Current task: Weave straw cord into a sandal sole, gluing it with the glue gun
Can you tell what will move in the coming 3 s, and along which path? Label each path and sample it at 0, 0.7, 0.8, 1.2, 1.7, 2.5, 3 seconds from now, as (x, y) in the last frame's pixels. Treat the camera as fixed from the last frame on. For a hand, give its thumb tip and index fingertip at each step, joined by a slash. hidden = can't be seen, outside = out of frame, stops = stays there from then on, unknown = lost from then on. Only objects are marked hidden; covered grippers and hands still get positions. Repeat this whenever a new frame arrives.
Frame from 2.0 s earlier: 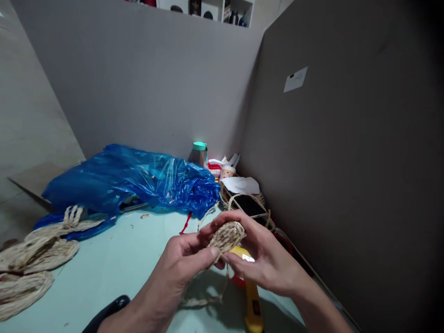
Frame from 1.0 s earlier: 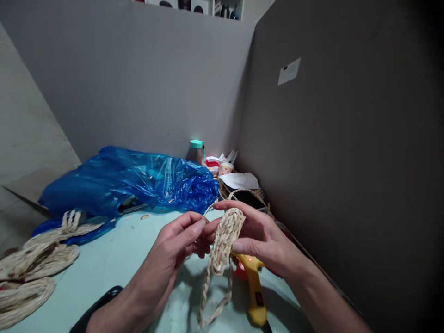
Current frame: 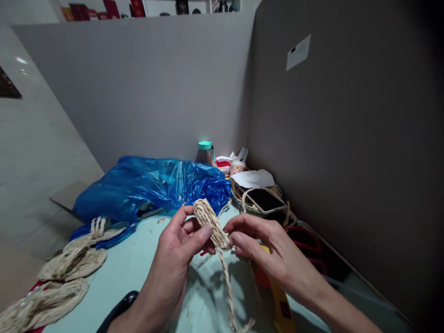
coiled straw sole with loose cord: (211, 224) (208, 226) (207, 227) (207, 231) (210, 236) (165, 261) (153, 256)
left hand: (217, 220)/(210, 213) (218, 226)/(209, 223) (218, 226)/(207, 223) (220, 228)/(205, 225) (223, 232)/(209, 230) (174, 248)/(167, 237) (157, 244)/(155, 233)
right hand: (230, 231)/(226, 239) (228, 242)/(226, 246) (228, 243)/(226, 243) (226, 245)/(228, 245) (232, 253)/(232, 250) (221, 253)/(222, 278) (207, 312)/(204, 287)

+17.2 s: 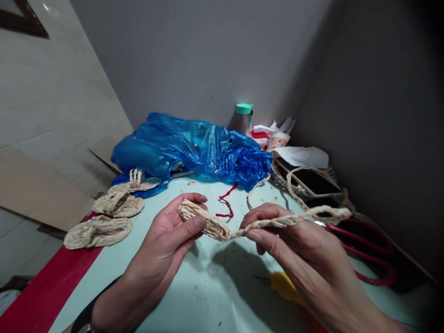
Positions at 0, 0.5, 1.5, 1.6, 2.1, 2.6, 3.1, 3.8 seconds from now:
coiled straw sole with loose cord: (205, 220) (211, 227) (213, 231) (214, 232) (222, 246) (226, 259) (230, 266) (230, 250)
left hand: (213, 212)/(205, 198) (222, 221)/(212, 205) (224, 224)/(218, 205) (227, 228)/(220, 207) (234, 243)/(228, 215) (240, 262)/(237, 224) (244, 272)/(241, 224) (242, 254)/(230, 222)
right hand: (249, 228)/(244, 237) (249, 240)/(241, 249) (248, 249)/(237, 257) (247, 249)/(238, 262) (246, 258)/(243, 260) (241, 272)/(246, 274) (236, 281)/(244, 275) (223, 267)/(225, 233)

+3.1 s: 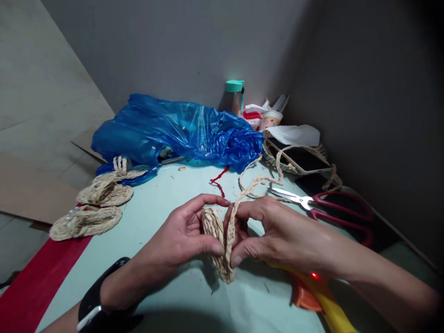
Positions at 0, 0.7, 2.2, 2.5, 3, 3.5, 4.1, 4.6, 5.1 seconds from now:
coiled straw sole with loose cord: (218, 242) (219, 227) (241, 193) (243, 193) (231, 206) (232, 212) (234, 214) (256, 174) (252, 189)
left hand: (231, 247)/(229, 202) (230, 230)/(219, 202) (186, 192)/(197, 205) (199, 196)/(195, 195) (198, 199)/(221, 206) (219, 210)/(220, 258) (221, 214)/(226, 250) (174, 187)/(203, 194) (202, 198)/(200, 212)
right hand: (223, 255)/(232, 250) (212, 244)/(214, 213) (229, 218)/(234, 185) (236, 214)/(234, 181) (224, 237)/(226, 197) (221, 240)/(223, 205) (224, 244)/(225, 207) (245, 188)/(248, 169) (251, 212)/(243, 177)

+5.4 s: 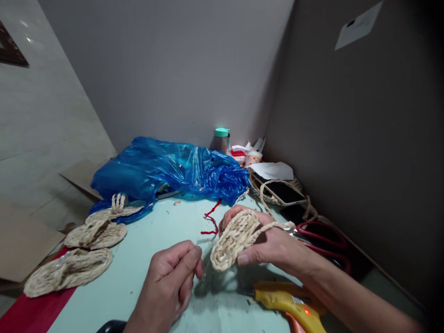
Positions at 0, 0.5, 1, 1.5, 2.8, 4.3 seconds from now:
coiled straw sole with loose cord: (234, 240) (232, 249) (232, 247) (242, 224) (251, 213) hidden
left hand: (207, 241)/(201, 276) (208, 240)/(196, 271) (221, 253)/(225, 258) (190, 228)/(190, 245) outside/(198, 311) outside
right hand: (237, 268)/(227, 229) (237, 283)/(225, 242) (238, 277)/(226, 241) (242, 243)/(232, 218) (246, 226)/(240, 214) unknown

